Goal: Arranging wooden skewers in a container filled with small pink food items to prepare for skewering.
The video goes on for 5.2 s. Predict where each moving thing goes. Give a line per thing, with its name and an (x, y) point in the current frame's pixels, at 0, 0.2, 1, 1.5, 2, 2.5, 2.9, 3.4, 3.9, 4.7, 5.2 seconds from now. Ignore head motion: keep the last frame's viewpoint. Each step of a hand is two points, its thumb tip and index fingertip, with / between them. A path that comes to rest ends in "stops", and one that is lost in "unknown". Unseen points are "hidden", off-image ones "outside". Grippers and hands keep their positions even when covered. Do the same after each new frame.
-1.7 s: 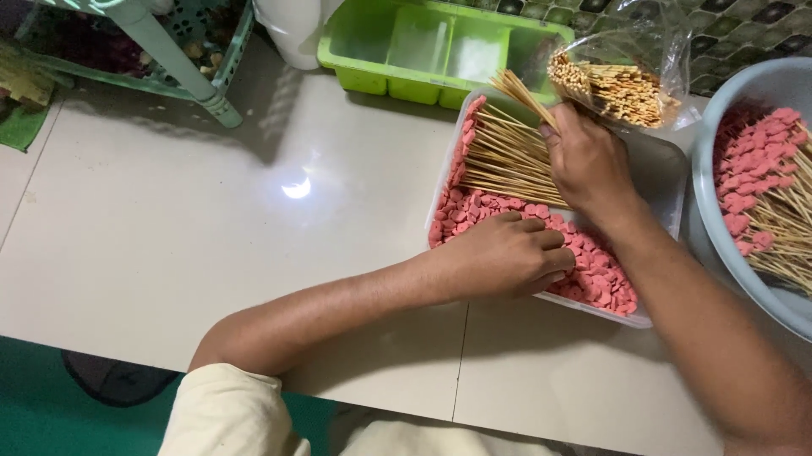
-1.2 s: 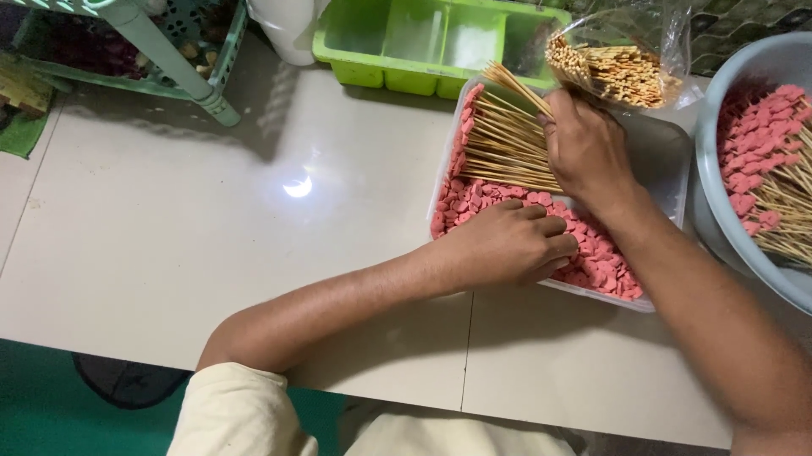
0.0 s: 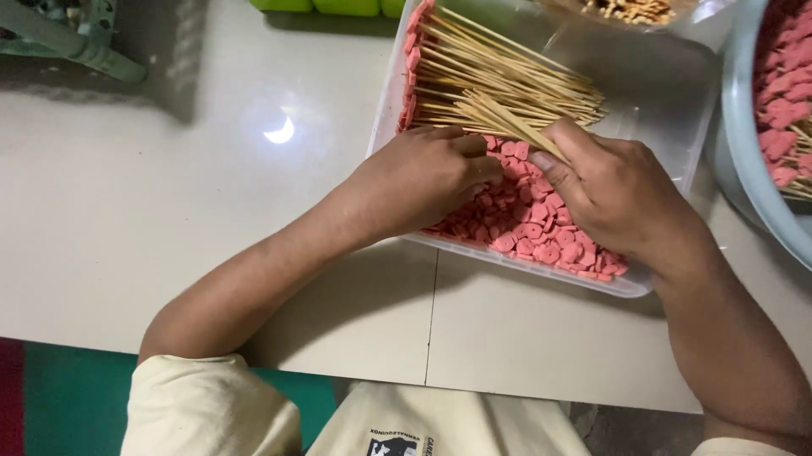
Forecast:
bunch of wooden skewers: (528, 133) (515, 149) (514, 158) (513, 156) (514, 157) (515, 157) (516, 153) (522, 153) (520, 154) (536, 133) (560, 102)
left hand: (477, 183)/(499, 174) (468, 189)/(496, 182) (457, 183)/(482, 179) (469, 221)/(492, 222) (463, 217)/(483, 223) (472, 227)/(471, 223) (473, 224)/(487, 226) (467, 218)/(487, 228) (473, 227)/(493, 233) (487, 227)/(499, 229) (472, 45)/(487, 34)
right hand: (537, 163)/(568, 163) (536, 179)/(550, 168) (549, 179)/(540, 157) (553, 179)/(540, 157) (554, 180)/(537, 156) (554, 179)/(537, 155) (550, 178)/(536, 154) (553, 176)/(536, 153) (547, 181)/(537, 156) (543, 161)/(541, 139) (562, 141)/(561, 121)

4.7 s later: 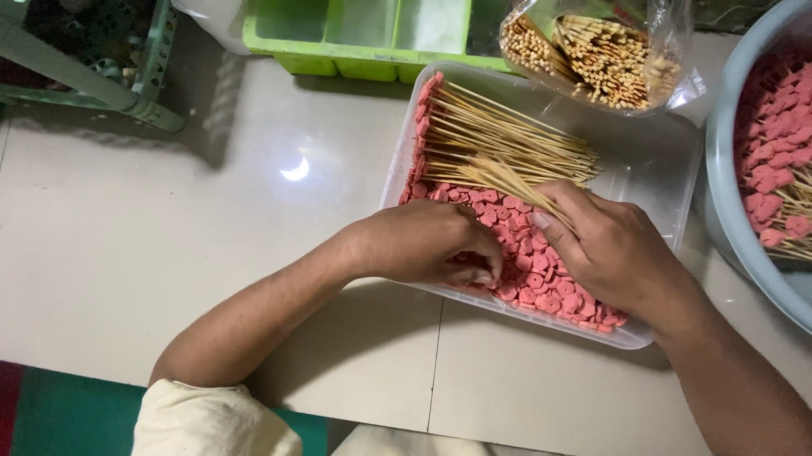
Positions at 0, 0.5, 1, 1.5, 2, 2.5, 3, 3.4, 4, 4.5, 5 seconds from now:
bunch of wooden skewers: (533, 196) (554, 171) (569, 168) (571, 166) (577, 166) (574, 169) (583, 165) (590, 162) (594, 159) (595, 158) (588, 160)
small pink food slice: hidden (483, 129) (470, 115) (476, 121) (475, 122) (481, 130) (492, 123) (507, 117) (513, 113) (519, 113) (513, 120)
left hand: (486, 282)/(497, 285) (473, 133)/(485, 125) (473, 124)/(474, 104) (477, 130)/(479, 112) (477, 133)/(476, 114) (484, 140)/(480, 130) (488, 147)/(486, 126) (484, 152)/(499, 116) (485, 168)/(505, 97) (496, 178)/(518, 106) (464, 159)/(484, 81)
right hand: (539, 222)/(538, 202) (557, 206)/(556, 187) (565, 198)/(576, 179) (561, 200)/(574, 196) (566, 196)/(579, 196) (561, 201)/(577, 200) (566, 196)/(584, 196) (571, 192)/(583, 185) (575, 190)/(589, 183) (579, 188)/(590, 183) (571, 190)/(583, 186)

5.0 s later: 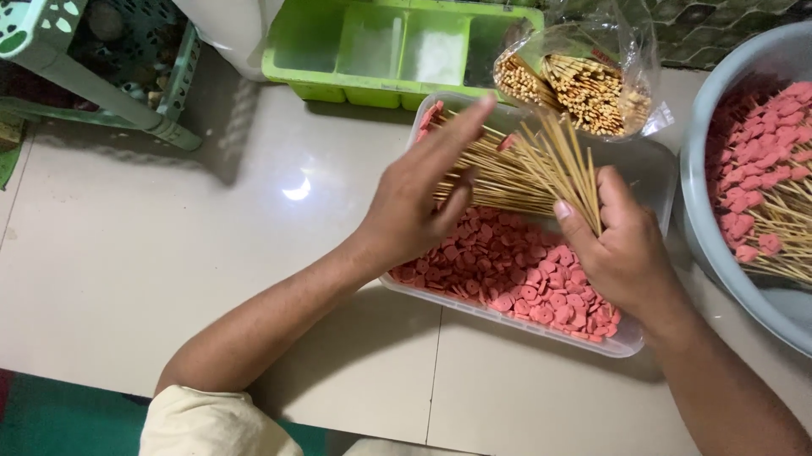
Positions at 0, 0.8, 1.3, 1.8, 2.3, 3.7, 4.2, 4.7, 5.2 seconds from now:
bunch of wooden skewers: (575, 180) (545, 181) (506, 99) (504, 109) (495, 119) (546, 224) (538, 230) (567, 220) (588, 223)
small pink food slice: (506, 143) (471, 163) (432, 94) hidden hidden hidden hidden hidden hidden
left hand: (462, 177)/(480, 109) (387, 118)/(373, 64) (395, 123)/(385, 74) (394, 123)/(388, 76) (401, 124)/(393, 76) (444, 266)/(457, 265) (431, 270)/(439, 276) (466, 263)/(468, 269) (490, 192)/(501, 165)
right hand: (560, 207)/(570, 204) (551, 213)/(547, 220) (523, 135)/(521, 131) (533, 144)/(518, 115) (530, 135)/(513, 124) (562, 260)/(557, 238) (553, 265)/(555, 237) (571, 250)/(558, 233) (568, 246)/(572, 226)

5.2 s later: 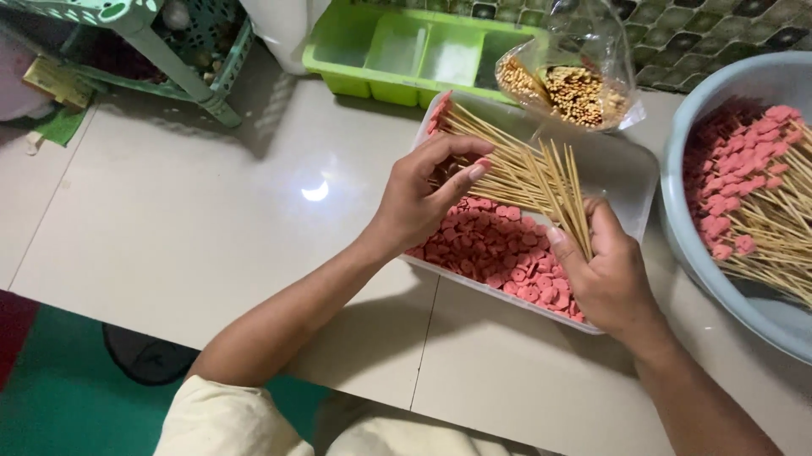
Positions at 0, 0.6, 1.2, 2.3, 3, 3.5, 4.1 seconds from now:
bunch of wooden skewers: (570, 205) (560, 210) (562, 207) (538, 205) (496, 168) (492, 161) (490, 157)
small pink food slice: (483, 163) (480, 158) (493, 160) (472, 185) hidden hidden hidden
left hand: (483, 164)/(494, 141) (480, 161)/(489, 137) (487, 179)/(494, 152) (456, 245)/(457, 230) (440, 240)/(452, 229) stops
right hand: (551, 224)/(557, 209) (548, 227)/(551, 219) (551, 231)/(557, 214) (540, 229)/(545, 250) (502, 187)/(493, 181) (500, 176)/(493, 167) (502, 174)/(496, 167)

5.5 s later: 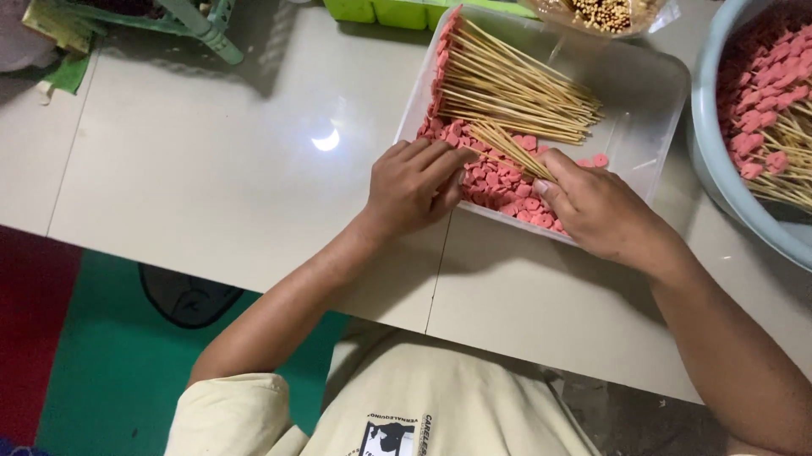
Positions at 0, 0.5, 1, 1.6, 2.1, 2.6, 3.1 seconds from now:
bunch of wooden skewers: (523, 157) (531, 146) (531, 144) (535, 143) (535, 142) (555, 128) (551, 131)
left hand: (460, 173)/(474, 158) (434, 167)/(471, 153) (456, 151)/(476, 160) (461, 156)/(472, 159) (459, 155)/(461, 164) (505, 159)/(520, 160) (519, 165)/(545, 162)
right hand: (541, 186)/(539, 186) (550, 182)/(554, 173) (552, 180)/(547, 154) (552, 176)/(553, 168) (550, 174)/(550, 158) (564, 163)/(563, 153) (565, 165)/(564, 149)

